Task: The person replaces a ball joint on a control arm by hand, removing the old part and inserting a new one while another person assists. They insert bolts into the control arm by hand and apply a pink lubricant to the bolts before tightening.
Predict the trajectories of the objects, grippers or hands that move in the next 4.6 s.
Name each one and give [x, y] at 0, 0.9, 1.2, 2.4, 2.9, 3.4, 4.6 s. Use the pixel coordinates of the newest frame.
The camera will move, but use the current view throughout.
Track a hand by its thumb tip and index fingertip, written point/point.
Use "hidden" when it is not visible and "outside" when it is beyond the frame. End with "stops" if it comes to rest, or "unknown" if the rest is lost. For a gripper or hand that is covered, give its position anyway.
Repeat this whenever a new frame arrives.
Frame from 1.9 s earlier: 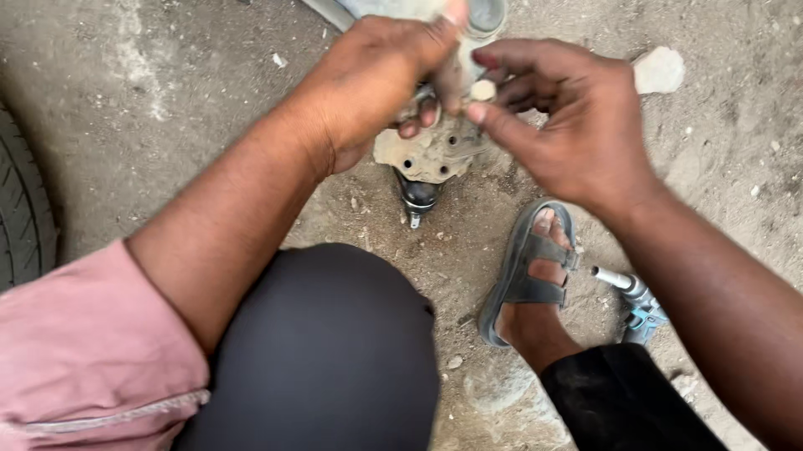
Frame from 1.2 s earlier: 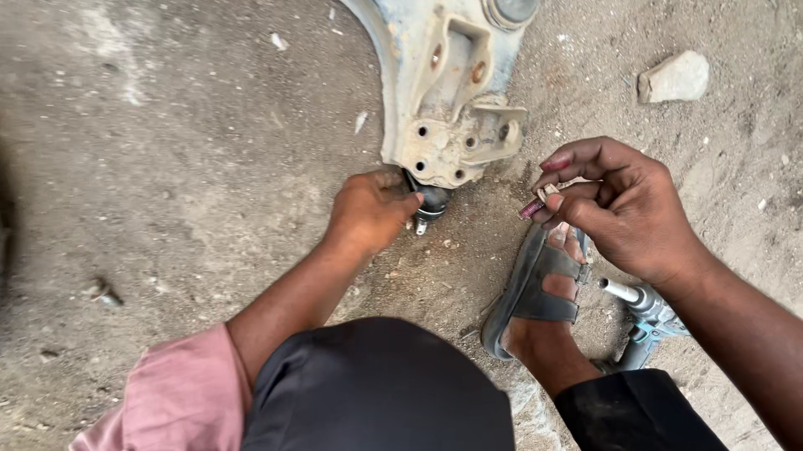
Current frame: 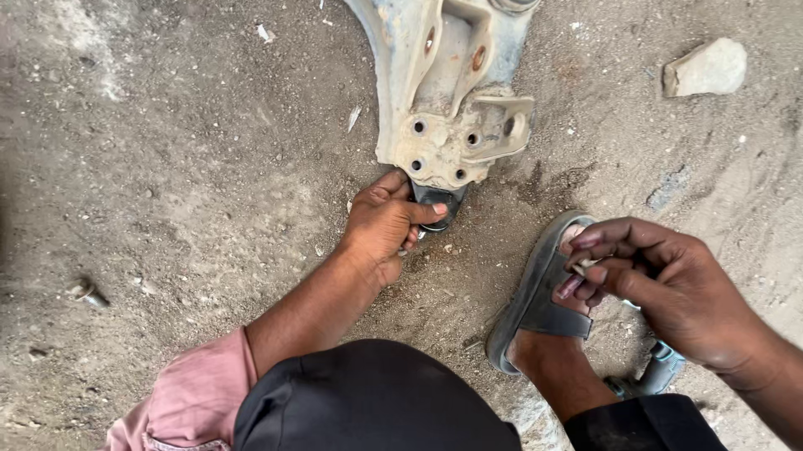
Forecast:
black ball joint: [435, 207] [433, 189] [439, 171] [413, 245] [436, 224] [440, 211] [395, 153]
bolt with pink grease: [576, 276] [622, 260] [612, 178] [543, 299] [526, 311] [530, 310] outside
left hand: [441, 210]/[427, 192] [434, 192]/[425, 172] [436, 187]/[431, 148] [395, 223]/[396, 236] [443, 201]/[435, 209] [483, 206]/[452, 227] [425, 160]/[410, 167]
right hand: [599, 272]/[582, 250] [651, 242]/[618, 212] [639, 164]/[630, 137] [537, 276]/[507, 275] [522, 296]/[484, 294] [528, 298]/[495, 291] outside

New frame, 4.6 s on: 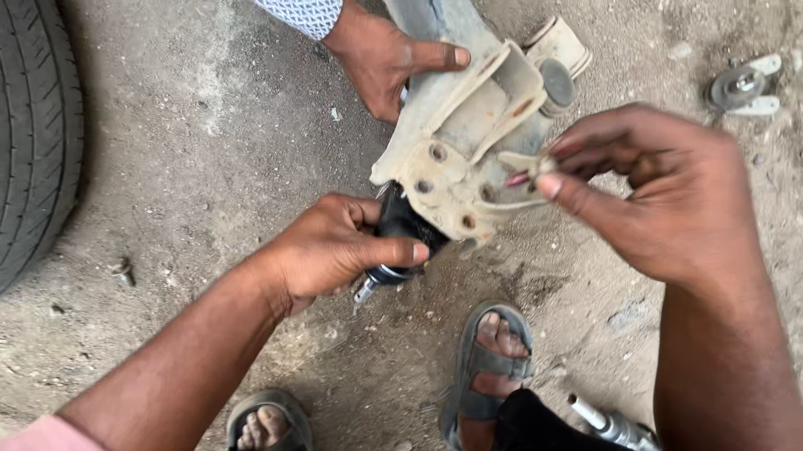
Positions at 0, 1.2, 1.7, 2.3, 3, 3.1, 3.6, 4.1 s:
black ball joint: [404, 236] [413, 253] [416, 252] [421, 243] stops
bolt with pink grease: [529, 175] [518, 176] [512, 181] stops
plain steel bolts: hidden [366, 255] [371, 252] [376, 245] stops
left hand: [423, 255]/[411, 251] [435, 270]/[420, 274] [438, 268]/[414, 278] [441, 262]/[420, 269] [448, 260]/[430, 261] [450, 258]/[432, 259] [444, 260]/[427, 266] [448, 258]/[431, 259]
right hand: [550, 178]/[556, 152] [552, 196]/[548, 167] [517, 200]/[526, 180] [515, 178]/[504, 145] [512, 178]/[504, 126] [518, 181]/[503, 137] [519, 177]/[501, 134] [519, 189]/[510, 154]

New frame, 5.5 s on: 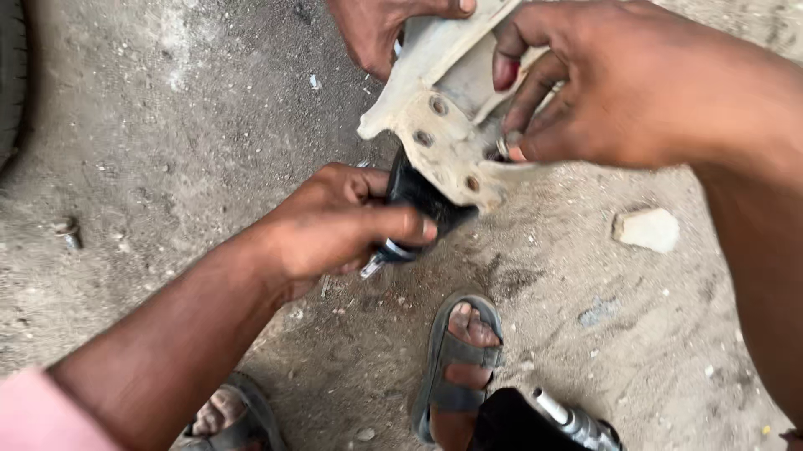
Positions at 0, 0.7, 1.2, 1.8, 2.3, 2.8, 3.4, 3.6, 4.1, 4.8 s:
black ball joint: [415, 213] [434, 187] [423, 200] [381, 194] [355, 205] [351, 207] [364, 208] [368, 209] stops
bolt with pink grease: [504, 148] [726, 195] [533, 44] [496, 70] [451, 98] [427, 117] [421, 109] [423, 104] [425, 101] [417, 110]
plain steel bolts: hidden hidden hidden hidden hidden [318, 188] [327, 195] [329, 196] [332, 195] [335, 200]
left hand: [425, 233]/[418, 224] [466, 186]/[442, 187] [449, 211]/[441, 208] [398, 222]/[402, 212] [360, 229]/[366, 213] [356, 234]/[365, 221] [375, 233]/[377, 225] [380, 233]/[381, 226] [387, 232]/[383, 231] [387, 238]/[387, 226]
right hand: [518, 150]/[513, 88] [777, 211]/outside [562, 44]/outside [513, 83]/[569, 42] [472, 110]/[515, 67] [437, 134]/[463, 89] [430, 122]/[443, 81] [429, 115]/[444, 71] [425, 117]/[441, 68] [417, 117]/[432, 85]

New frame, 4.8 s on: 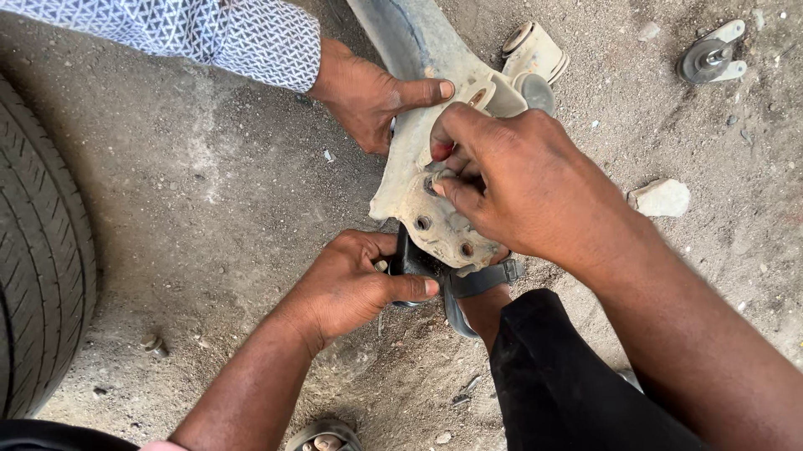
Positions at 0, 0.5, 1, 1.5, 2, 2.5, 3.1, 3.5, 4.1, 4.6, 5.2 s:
black ball joint: [415, 266] [419, 264] [419, 261] [426, 261] [427, 258] [432, 259] [433, 258] stops
bolt with pink grease: [439, 180] [438, 178] [441, 174] [444, 170] [447, 165] hidden hidden hidden hidden hidden hidden
plain steel bolts: [381, 266] [384, 265] [384, 262] [390, 263] [389, 261] [394, 264] [395, 263] [394, 259] stops
left hand: [437, 291]/[430, 274] [439, 293]/[434, 270] [435, 291]/[433, 268] [442, 289]/[440, 269] [443, 286]/[442, 265] [450, 288]/[445, 273] [454, 286]/[451, 270] [448, 285]/[441, 277] [448, 286]/[444, 274] [455, 286]/[452, 270] [454, 283]/[452, 268]
right hand: [440, 187]/[448, 157] [437, 179]/[446, 156] [434, 179]/[446, 156] [449, 183]/[442, 166] [449, 187]/[441, 147] [442, 176]/[446, 151] [438, 173]/[444, 145] [459, 177]/[434, 145] [444, 166]/[439, 143] [450, 166]/[430, 132] [444, 171]/[430, 115]

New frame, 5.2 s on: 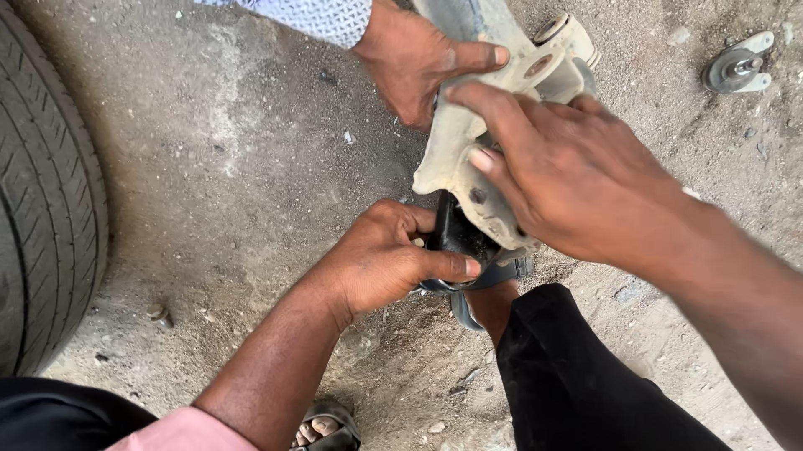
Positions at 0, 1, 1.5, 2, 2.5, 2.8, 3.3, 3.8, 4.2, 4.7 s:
black ball joint: [458, 243] [463, 241] [461, 239] [447, 237] [439, 232] [447, 234] [444, 234] [441, 232] [444, 231] [448, 228]
plain steel bolts: [418, 242] [425, 244] [424, 244] [411, 237] [401, 228] [408, 232] [406, 230] [406, 227] [405, 225] [406, 221]
left hand: [473, 273]/[470, 258] [480, 273]/[475, 260] [481, 272]/[473, 258] [463, 269]/[460, 250] [455, 264]/[448, 255] [464, 263]/[453, 257] [464, 263]/[454, 252] [458, 263]/[451, 252] [459, 260]/[453, 251] [463, 254]/[446, 249]
right hand: [474, 158]/[466, 99] [480, 157]/[479, 105] [489, 157]/[491, 104] [470, 149]/[475, 110] [468, 146]/[481, 103] [465, 136]/[467, 96] [470, 141]/[477, 106] [462, 138]/[469, 85] [472, 138]/[480, 96] [470, 120]/[474, 86]

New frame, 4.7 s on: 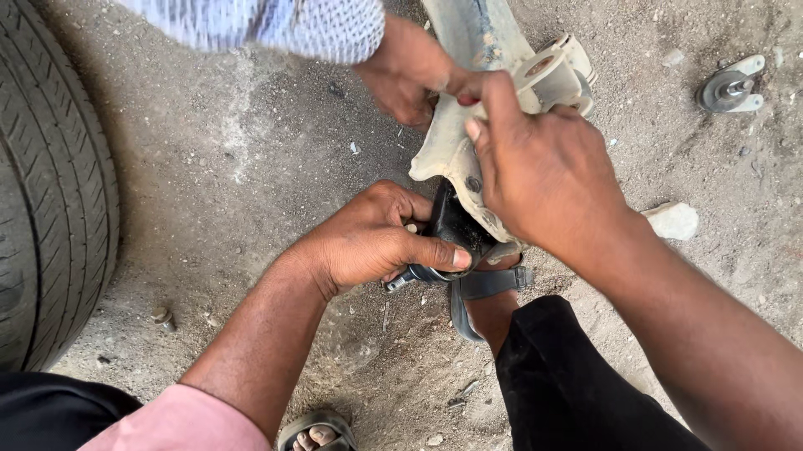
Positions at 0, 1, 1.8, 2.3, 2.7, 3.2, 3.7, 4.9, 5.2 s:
black ball joint: [452, 236] [474, 238] [495, 233] [500, 231] [500, 229] [483, 225] [473, 230] [438, 229] [438, 229]
plain steel bolts: [410, 228] hidden hidden hidden hidden hidden hidden [380, 195] [406, 116]
left hand: [466, 262]/[449, 257] [503, 246]/[480, 251] [528, 236]/[502, 246] [528, 235]/[501, 246] [530, 233]/[502, 248] [512, 229]/[481, 243] [500, 231]/[475, 241] [411, 153]/[426, 139] [479, 133]/[467, 82]
right hand: [474, 132]/[478, 100] [491, 125]/[517, 72] [509, 110]/[535, 59] [509, 101]/[529, 43] [521, 109]/[528, 59] [498, 106]/[507, 68] [497, 125]/[485, 75] [765, 78]/[602, 86] [549, 186]/[607, 68]

